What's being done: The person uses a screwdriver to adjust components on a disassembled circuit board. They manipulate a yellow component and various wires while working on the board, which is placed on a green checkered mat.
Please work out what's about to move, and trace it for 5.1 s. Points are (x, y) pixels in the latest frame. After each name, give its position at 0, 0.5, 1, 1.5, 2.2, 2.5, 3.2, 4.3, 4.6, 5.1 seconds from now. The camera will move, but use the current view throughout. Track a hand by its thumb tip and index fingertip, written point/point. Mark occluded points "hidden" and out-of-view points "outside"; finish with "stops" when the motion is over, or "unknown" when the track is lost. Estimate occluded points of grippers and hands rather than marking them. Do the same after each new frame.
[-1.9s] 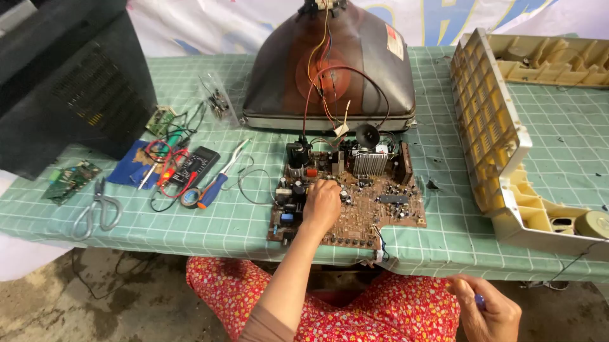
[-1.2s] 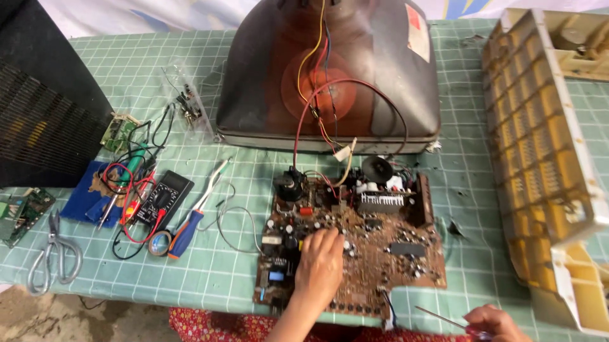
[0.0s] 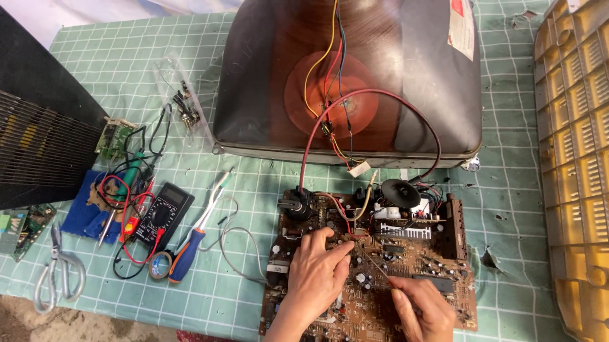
thin screwdriver with blue handle: (386, 276) (388, 276) (381, 277) (376, 279) (378, 277) (372, 277) (371, 277) (372, 283) (373, 275) (371, 272)
left hand: (346, 258)/(349, 243) (341, 262)/(348, 244) (340, 261)/(349, 245) (346, 259)/(349, 245) (346, 259)/(348, 245) (346, 259)/(349, 245) (346, 259)/(349, 246) (346, 260)/(340, 267) stops
right hand: (393, 290)/(390, 279) (395, 292)/(394, 280) (382, 296)/(384, 282) (374, 299)/(380, 283) (374, 298)/(374, 279) (373, 301)/(374, 281) (370, 301)/(373, 282) (368, 302)/(365, 290) (380, 303)/(374, 276) (377, 308)/(375, 269)

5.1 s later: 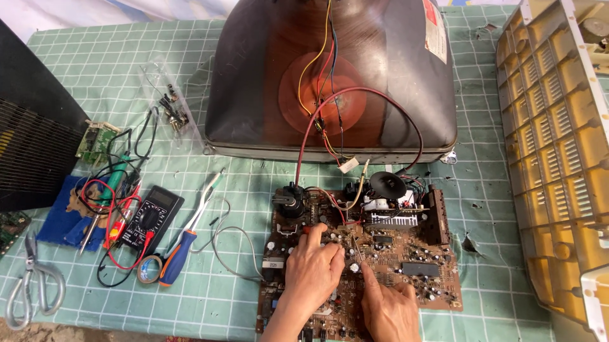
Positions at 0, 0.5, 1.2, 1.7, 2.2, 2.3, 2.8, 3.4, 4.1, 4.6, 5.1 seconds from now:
right hand: (370, 299)/(368, 259) (368, 291)/(366, 259) (375, 289)/(370, 261) (368, 294)/(366, 257) (364, 293)/(366, 256) (365, 292)/(365, 255) (366, 285)/(365, 251) (363, 290)/(365, 255) (364, 280)/(366, 249) (372, 289)/(369, 258) (366, 289)/(367, 257)

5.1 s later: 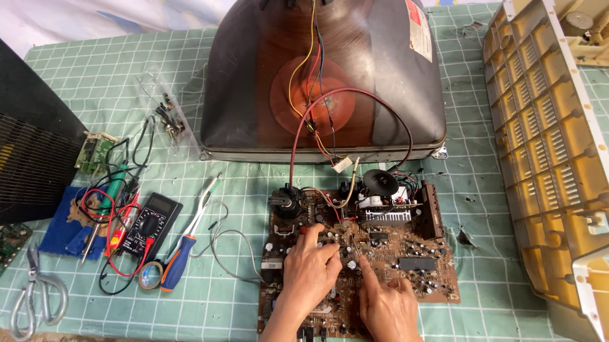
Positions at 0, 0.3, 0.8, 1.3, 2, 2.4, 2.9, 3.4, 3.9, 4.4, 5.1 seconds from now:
thin screwdriver with blue handle: (362, 256) (361, 257) (360, 257) (363, 256) (360, 255) (365, 257) (377, 262) (380, 265) (382, 264) (376, 265) (368, 269)
left hand: (338, 253)/(335, 249) (337, 254)/(335, 248) (337, 255)/(336, 250) (337, 254)/(336, 247) (337, 254)/(336, 247) (337, 254)/(335, 247) (353, 248)/(348, 238) (345, 247)/(351, 244) (345, 240)/(347, 238) (180, 324)/(174, 310) (333, 280)/(314, 254)
right hand: (364, 287)/(364, 254) (367, 288)/(363, 255) (364, 284)/(361, 254) (368, 286)/(365, 256) (364, 288)/(362, 252) (374, 283)/(368, 255) (386, 287)/(384, 266) (389, 286)/(384, 265) (392, 284)/(387, 265) (388, 284)/(381, 266) (378, 287)/(372, 271)

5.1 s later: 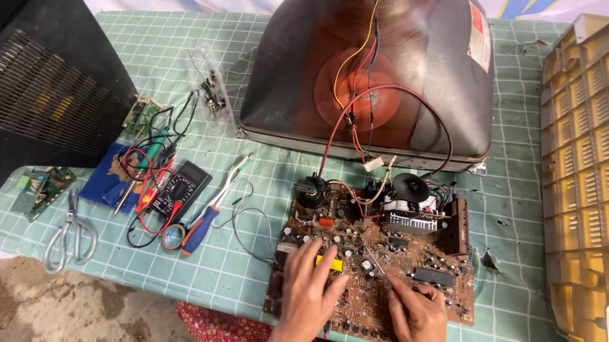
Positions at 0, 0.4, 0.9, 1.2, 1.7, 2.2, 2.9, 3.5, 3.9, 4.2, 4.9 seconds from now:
right hand: (393, 293)/(389, 276) (392, 292)/(391, 280) (396, 274)/(394, 268) (398, 269)/(396, 267) (392, 283)/(389, 273) (395, 284)/(390, 273) (394, 285)/(391, 273) (390, 282)/(388, 269) (393, 288)/(392, 275) (390, 282)/(388, 271) (388, 281)/(384, 269)

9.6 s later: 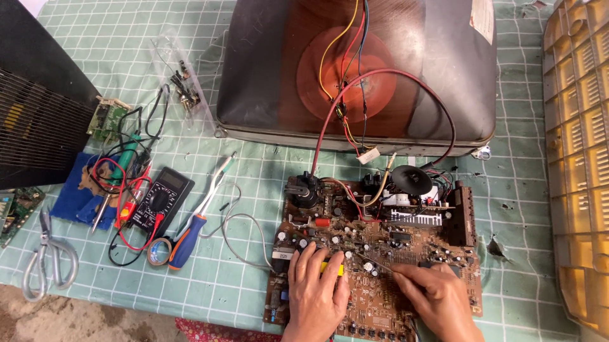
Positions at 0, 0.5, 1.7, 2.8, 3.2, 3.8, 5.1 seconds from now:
right hand: (397, 280)/(393, 269) (394, 279)/(391, 269) (383, 272)/(391, 280) (387, 275)/(390, 277) (392, 280)/(387, 266) (396, 275)/(391, 267) (388, 270)/(384, 264)

